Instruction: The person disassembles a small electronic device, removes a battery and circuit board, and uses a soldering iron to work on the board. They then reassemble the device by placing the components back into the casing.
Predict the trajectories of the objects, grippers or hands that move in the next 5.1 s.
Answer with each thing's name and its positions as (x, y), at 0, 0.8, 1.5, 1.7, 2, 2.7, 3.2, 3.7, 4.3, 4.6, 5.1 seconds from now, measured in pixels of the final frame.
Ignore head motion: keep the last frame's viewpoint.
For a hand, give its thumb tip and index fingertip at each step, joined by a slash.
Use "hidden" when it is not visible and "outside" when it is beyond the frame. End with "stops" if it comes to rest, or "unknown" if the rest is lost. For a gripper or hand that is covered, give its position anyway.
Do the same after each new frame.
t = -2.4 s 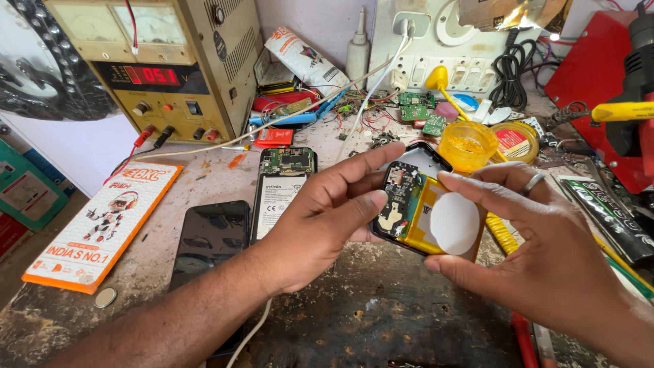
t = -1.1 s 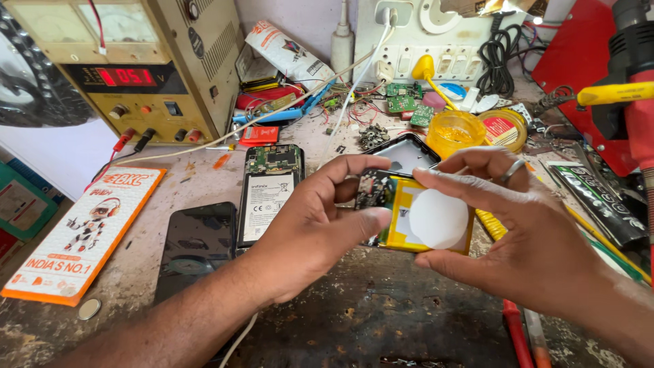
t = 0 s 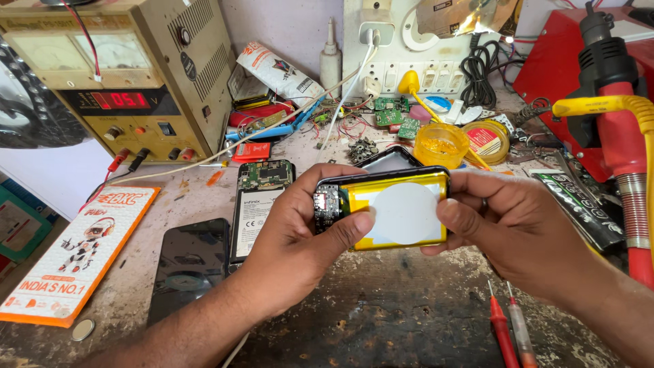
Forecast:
yellow battery with circuit board: (386, 213) (378, 218) (392, 228) (393, 223) (411, 250) (405, 226) (396, 217) (420, 196) (422, 218) (418, 219) (415, 222)
dark purple cover with round pad: (393, 174) (384, 253) (396, 196) (395, 204) (409, 237) (399, 203) (353, 196) (384, 176) (413, 191) (410, 199) (408, 203)
left hand: (369, 218)/(365, 186) (367, 220)/(355, 184) (386, 259)/(374, 181) (383, 252)/(364, 183) (372, 261)/(380, 227) (394, 265)/(372, 193) (382, 237)/(380, 228) (415, 204)/(423, 189) (416, 230)/(402, 201) (419, 239)/(405, 210) (428, 247)/(407, 216)
right hand: (445, 209)/(422, 198) (441, 217)/(407, 189) (428, 240)/(410, 213) (424, 248)/(422, 207) (423, 264)/(419, 219) (425, 255)/(421, 210) (412, 245)/(394, 229) (423, 226)/(411, 205) (455, 204)/(448, 175) (447, 209)/(447, 184) (446, 212)/(450, 194)

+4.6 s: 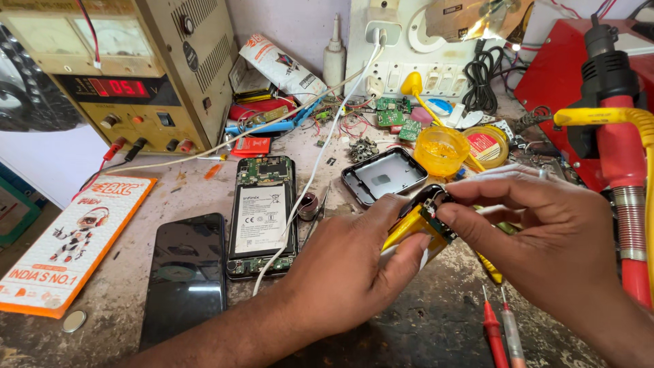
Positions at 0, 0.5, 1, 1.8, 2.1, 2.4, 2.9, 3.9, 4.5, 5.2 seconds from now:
yellow battery with circuit board: (421, 225) (418, 228) (412, 224) (400, 228) (401, 233) (397, 256) (403, 268) (435, 232) (407, 210) (396, 205)
dark purple cover with round pad: (414, 204) (412, 208) (395, 201) (371, 190) (425, 257) (427, 269) (431, 280) (435, 216) (402, 166) (353, 178)
left hand: (422, 245)/(409, 215) (431, 254)/(411, 222) (411, 223)/(404, 203) (397, 195)/(402, 208) (392, 190)/(403, 208) (395, 198)/(414, 201) (406, 208)/(433, 218) (416, 231)/(424, 196) (405, 205)/(391, 176) (391, 190)/(379, 152)
right hand: (450, 216)/(451, 191) (449, 219)/(454, 201) (472, 203)/(451, 172) (441, 231)/(435, 180) (435, 246)/(431, 179) (439, 271)/(437, 188) (447, 298)/(441, 201) (461, 240)/(470, 194) (418, 259)/(442, 175) (423, 227)/(416, 223)

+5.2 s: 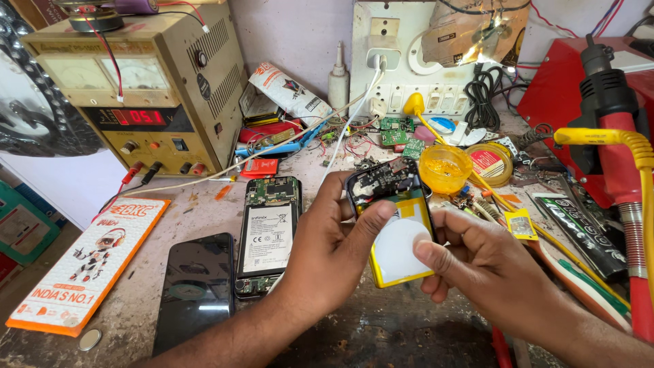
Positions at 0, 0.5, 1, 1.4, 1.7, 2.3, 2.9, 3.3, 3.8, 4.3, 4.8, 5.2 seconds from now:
yellow battery with circuit board: (396, 225) (408, 223) (420, 230) (422, 230) (432, 230) (431, 231) (429, 229) (415, 228) (415, 232) (422, 213) (401, 224) (413, 229)
dark purple cover with round pad: (354, 199) (372, 205) (392, 223) (393, 231) (395, 235) (394, 238) (394, 235) (395, 220) (396, 228) (390, 209) (360, 218) (399, 231)
left hand: (389, 212)/(378, 175) (416, 243)/(382, 179) (411, 265)/(384, 156) (414, 275)/(393, 173) (425, 292)/(386, 168) (432, 295)/(390, 172) (415, 285)/(390, 170) (416, 293)/(388, 167) (416, 292)/(397, 172) (442, 273)/(436, 210) (410, 249)/(410, 221) (417, 282)/(387, 178)
right hand: (424, 246)/(418, 242) (406, 291)/(429, 202) (432, 282)/(425, 206) (443, 275)/(419, 208) (455, 278)/(415, 212) (457, 274)/(417, 215) (456, 271)/(422, 208) (435, 296)/(422, 205) (432, 309)/(421, 211) (419, 285)/(440, 191) (416, 285)/(429, 205) (419, 278)/(430, 228)

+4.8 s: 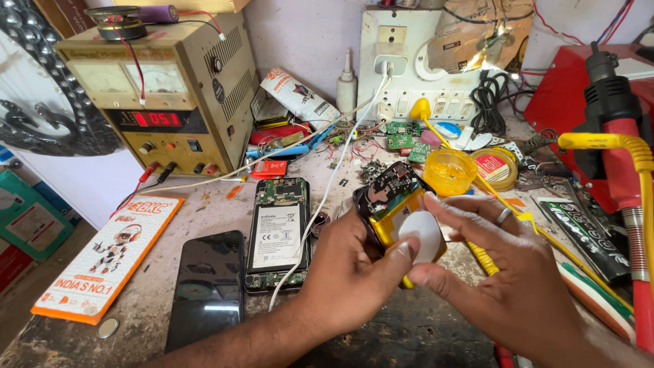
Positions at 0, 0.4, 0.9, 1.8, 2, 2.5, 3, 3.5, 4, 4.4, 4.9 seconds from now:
yellow battery with circuit board: (405, 221) (415, 225) (420, 225) (395, 208) (396, 210) (400, 231) (399, 271) (422, 325) (422, 292) (355, 175) (387, 196)
dark purple cover with round pad: (366, 215) (402, 227) (411, 223) (352, 201) (352, 202) (365, 220) (378, 311) (385, 280) (394, 243) (389, 168) (417, 196)
dark hollow casing shell: (362, 199) (362, 199) (362, 199) (362, 199) (362, 199) (362, 199) (362, 199) (362, 199) (399, 199) (401, 261) (408, 269)
left hand: (413, 244)/(413, 218) (419, 276)/(392, 177) (419, 277)/(390, 182) (388, 215)/(391, 175) (390, 218)/(390, 175) (411, 244)/(390, 209) (412, 275)/(392, 239) (428, 338)/(408, 296) (423, 298)/(422, 256) (362, 175)/(349, 143) (397, 214)/(369, 184)
right hand: (418, 278)/(431, 203) (421, 272)/(432, 225) (426, 270)/(433, 232) (434, 258)/(423, 191) (440, 253)/(425, 195) (424, 275)/(415, 242) (431, 304)/(428, 290) (429, 218)/(409, 186) (425, 234)/(416, 214) (416, 279)/(411, 266) (426, 248)/(418, 211)

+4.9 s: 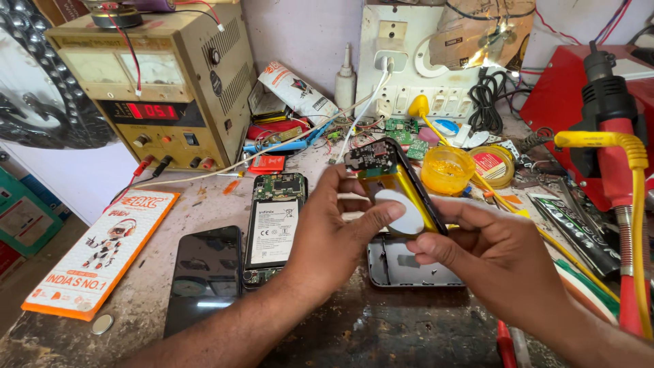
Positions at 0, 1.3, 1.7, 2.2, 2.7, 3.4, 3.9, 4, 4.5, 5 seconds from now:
yellow battery with circuit board: (388, 192) (410, 216) (416, 228) (413, 224) (415, 266) (409, 239) (457, 180) (465, 172) (478, 156) (428, 208)
dark purple cover with round pad: (419, 192) (430, 204) (433, 207) (431, 219) (434, 243) (436, 216) (473, 169) (482, 157) (498, 144) (462, 191)
dark hollow casing shell: (414, 263) (414, 263) (414, 263) (414, 263) (388, 267) (361, 228) (378, 218) (381, 213) (404, 214) (401, 213)
left hand: (400, 210)/(371, 180) (422, 248)/(395, 175) (426, 262)/(391, 160) (427, 266)/(396, 176) (384, 303)/(368, 201) (395, 273)/(385, 181) (379, 251)/(380, 174) (372, 239)/(384, 170) (377, 242)/(436, 232) (390, 244)/(386, 166)
right hand: (427, 244)/(419, 208) (445, 248)/(423, 195) (456, 257)/(440, 166) (431, 283)/(431, 175) (446, 286)/(434, 179) (441, 266)/(456, 149) (477, 224)/(489, 128) (482, 215)/(500, 122) (490, 201)/(534, 111) (459, 240)/(495, 129)

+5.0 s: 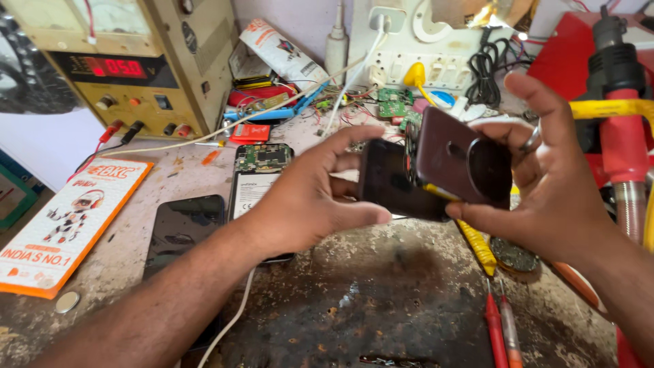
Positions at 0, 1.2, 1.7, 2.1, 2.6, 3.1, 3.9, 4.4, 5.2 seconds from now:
yellow battery with circuit board: (424, 179) (398, 217) (389, 225) (389, 230) (384, 236) (403, 206) (418, 249) stops
dark purple cover with round pad: (463, 160) (425, 189) (411, 201) (408, 201) (410, 212) (419, 236) (387, 290) (373, 291) (374, 292)
dark hollow casing shell: (399, 181) (360, 198) (368, 216) (370, 219) (358, 220) (363, 207) (388, 237) (402, 235) (408, 244)
left hand: (383, 218)/(380, 132) (375, 227)/(384, 150) (361, 235)/(383, 175) (368, 214)/(377, 183) (367, 220)/(383, 184) (367, 233)/(396, 179) (371, 241)/(409, 189) (367, 234)/(389, 183) (368, 229)/(386, 181)
right hand: (457, 214)/(506, 90) (427, 244)/(454, 121) (414, 253)/(428, 143) (417, 245)/(413, 158) (416, 256)/(410, 166) (433, 262)/(421, 196) (437, 247)/(424, 226) (455, 224)/(459, 206) (446, 305)/(410, 203)

